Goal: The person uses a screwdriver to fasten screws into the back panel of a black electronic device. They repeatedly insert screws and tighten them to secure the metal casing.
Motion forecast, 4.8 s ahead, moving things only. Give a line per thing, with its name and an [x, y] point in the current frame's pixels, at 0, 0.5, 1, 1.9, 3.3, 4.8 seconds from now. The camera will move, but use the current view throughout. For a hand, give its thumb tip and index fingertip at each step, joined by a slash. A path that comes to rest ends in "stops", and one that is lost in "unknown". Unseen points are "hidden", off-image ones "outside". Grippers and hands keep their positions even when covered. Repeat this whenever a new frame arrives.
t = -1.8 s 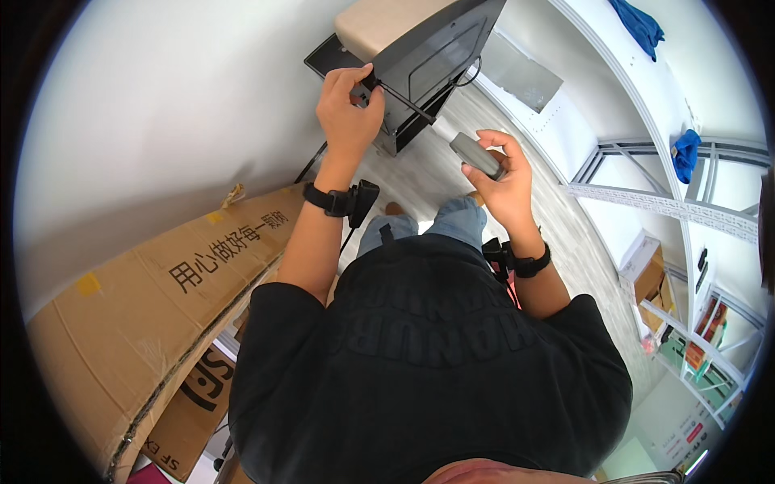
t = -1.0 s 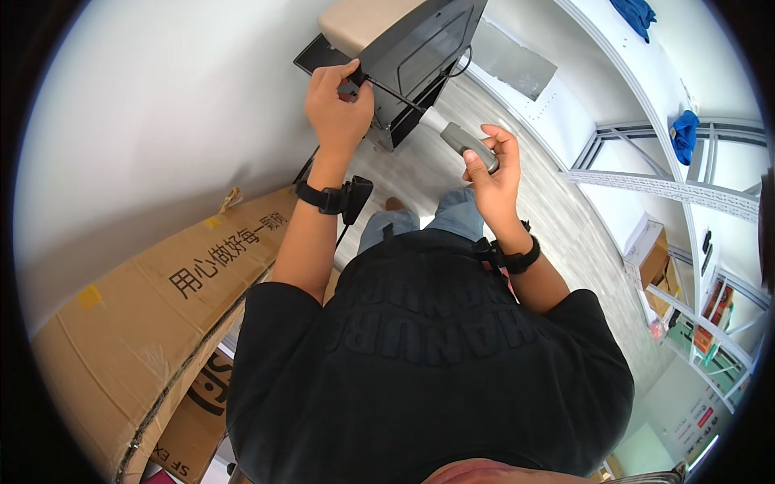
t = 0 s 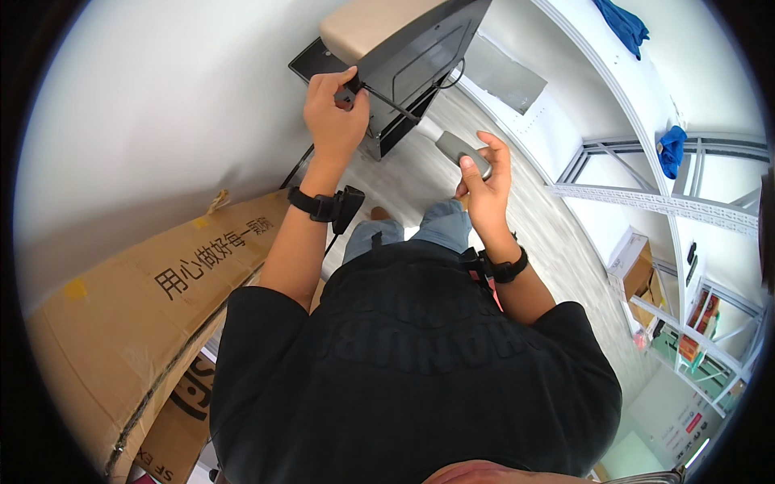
screwdriver with grey and white handle: [442, 139] [443, 133] [436, 139] [436, 144] [469, 147] [635, 126]
left hand: [362, 90]/[358, 71] [360, 89]/[355, 70] [359, 89]/[354, 70] [359, 89]/[356, 71] [359, 92]/[351, 69] [609, 60]/[608, 57]
right hand: [465, 157]/[479, 136] [461, 158]/[469, 142] [457, 159]/[462, 150] [470, 153]/[457, 154] [504, 153]/[490, 157] [639, 134]/[635, 131]

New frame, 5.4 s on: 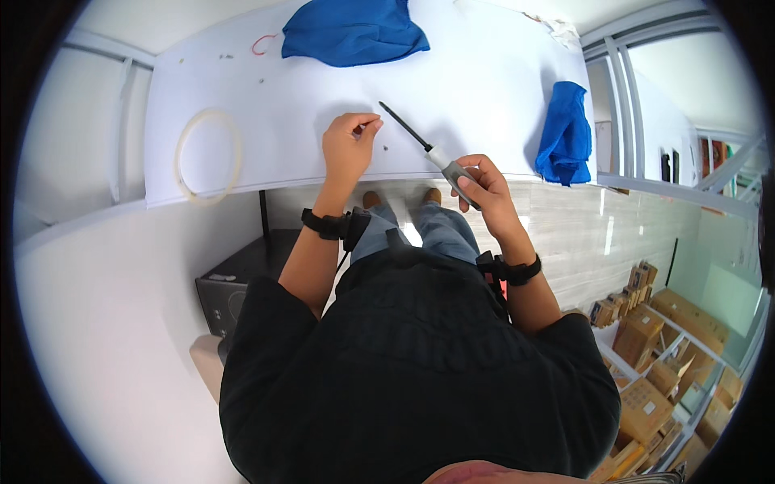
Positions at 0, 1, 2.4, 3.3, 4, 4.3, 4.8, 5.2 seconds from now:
screwdriver with grey and white handle: [448, 168] [357, 337] [328, 379] [324, 379] stops
small screw: [380, 119] [306, 361] [283, 385] [283, 391] [285, 397] stops
left hand: [378, 120]/[377, 118] [301, 358]/[307, 352] [285, 379]/[285, 374] [283, 377]/[274, 379] stops
right hand: [460, 175]/[454, 165] [372, 334]/[356, 331] [334, 383]/[329, 374] [333, 385]/[328, 371] [323, 383]/[331, 379] stops

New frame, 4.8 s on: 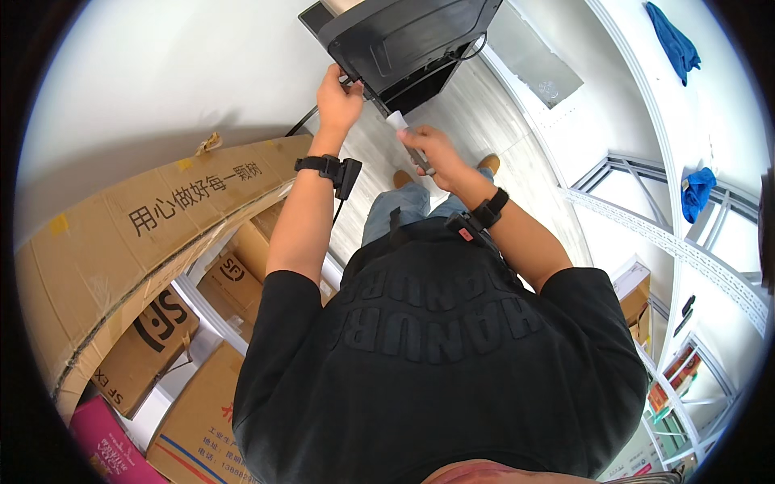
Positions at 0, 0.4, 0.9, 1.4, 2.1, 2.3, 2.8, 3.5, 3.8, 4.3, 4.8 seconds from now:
screwdriver with grey and white handle: [402, 128] [405, 129] [403, 126] [428, 134] [441, 138] [454, 137] [547, 117] [649, 153] [654, 155] [636, 117] [582, 126]
small screw: hidden hidden hidden hidden hidden hidden hidden [644, 74] [647, 80] [610, 55] [522, 84]
left hand: [358, 83]/[349, 72] [358, 83]/[348, 71] [357, 82]/[348, 71] [358, 78]/[349, 68] [355, 76]/[346, 63] [358, 84]/[346, 73] [471, 87]/[468, 86] [643, 78]/[646, 72] [645, 80]/[645, 79] [607, 49]/[608, 53] [517, 82]/[518, 82]
right hand: [406, 125]/[404, 143] [408, 124]/[407, 139] [410, 122]/[410, 134] [439, 127]/[435, 137] [451, 132]/[449, 142] [466, 132]/[462, 142] [555, 122]/[549, 123] [650, 162]/[647, 160] [655, 163]/[653, 162] [642, 127]/[638, 122] [593, 139]/[587, 130]

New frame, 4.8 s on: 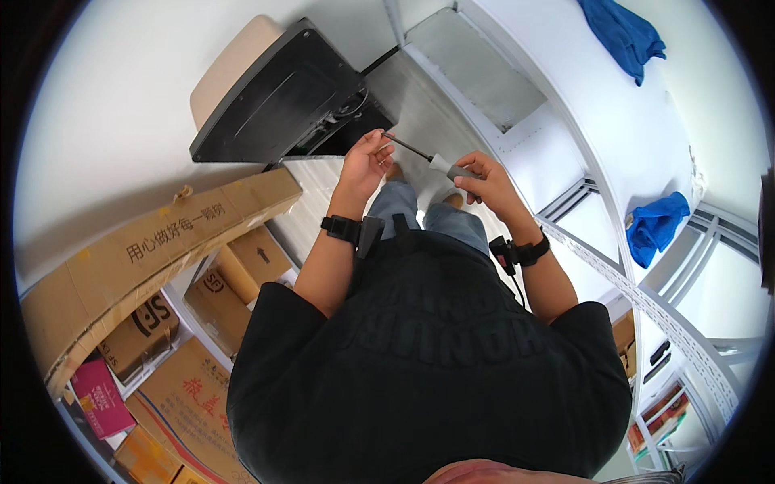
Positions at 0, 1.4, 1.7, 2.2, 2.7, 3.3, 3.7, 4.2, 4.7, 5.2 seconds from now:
screwdriver with grey and white handle: [446, 167] [315, 192] [312, 191] [313, 191] [313, 192] [311, 193] [309, 196] [311, 192] stops
small screw: [383, 132] [290, 160] [287, 159] stops
left hand: [375, 132]/[379, 131] [286, 162]/[289, 162] [283, 162]/[287, 162] [282, 159]/[275, 151] stops
right hand: [457, 180]/[457, 170] [316, 200]/[322, 195] [311, 200]/[320, 194] [317, 205]/[328, 192] [318, 194]/[324, 197] [316, 192]/[318, 202] [309, 195]/[314, 207] [314, 193]/[318, 205] [315, 191]/[317, 203] [318, 189]/[320, 197]

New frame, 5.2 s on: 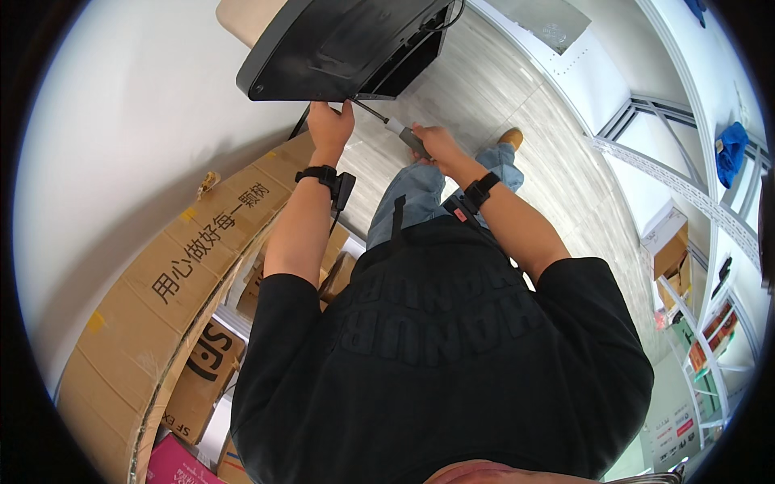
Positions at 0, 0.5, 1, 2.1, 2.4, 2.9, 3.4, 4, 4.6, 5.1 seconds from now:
screwdriver with grey and white handle: [400, 129] [398, 131] [420, 137] [507, 75] [510, 67] [513, 59] [524, 53] [528, 35] [536, 37] [556, 49]
small screw: hidden hidden hidden hidden hidden [588, 48] [586, 49] [592, 51] [572, 54] hidden
left hand: [348, 102]/[333, 90] [347, 103]/[332, 90] [350, 98]/[336, 87] [510, 76]/[518, 80] [515, 65]/[517, 69] [521, 60]/[518, 62] [532, 54]/[530, 55] [537, 37]/[536, 34] [548, 40]/[545, 34] [567, 53]/[567, 49]
right hand: [409, 127]/[410, 138] [411, 125]/[406, 137] [433, 130]/[429, 143] [520, 81]/[517, 86] [533, 75]/[530, 76] [597, 51]/[596, 53] [585, 48]/[589, 52] [593, 52]/[592, 52] [571, 57]/[572, 53] [584, 55]/[582, 57]

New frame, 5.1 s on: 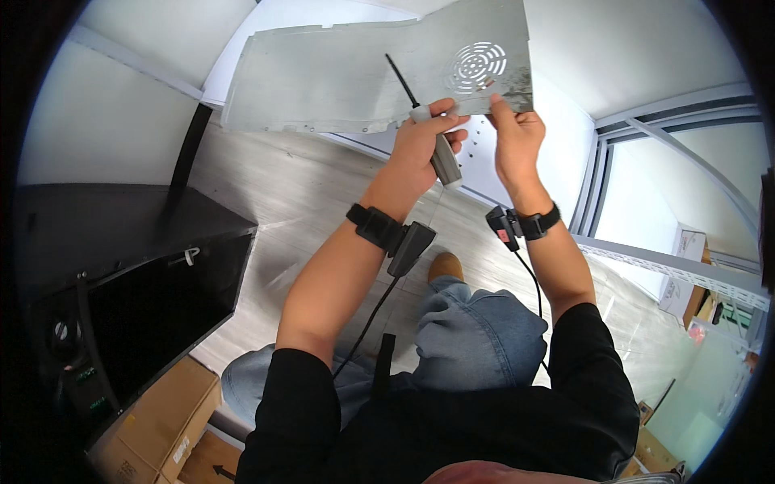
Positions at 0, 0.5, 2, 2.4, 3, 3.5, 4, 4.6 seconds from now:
screwdriver with grey and white handle: [424, 121] [313, 106] [245, 443] [235, 467] [217, 470] [214, 478] [214, 480] [205, 471]
grey sheet-metal panel with round vent: [387, 75] [385, 30] [222, 218] [209, 279] [179, 280] [170, 259] [175, 226] [174, 242]
left hand: [452, 114]/[451, 106] [343, 93]/[346, 80] [230, 435]/[223, 422] [216, 463]/[220, 453] [196, 464]/[201, 457] [189, 473]/[196, 467] [189, 473]/[189, 464] [178, 465]/[183, 451]
right hand: [493, 97]/[492, 106] outside unknown

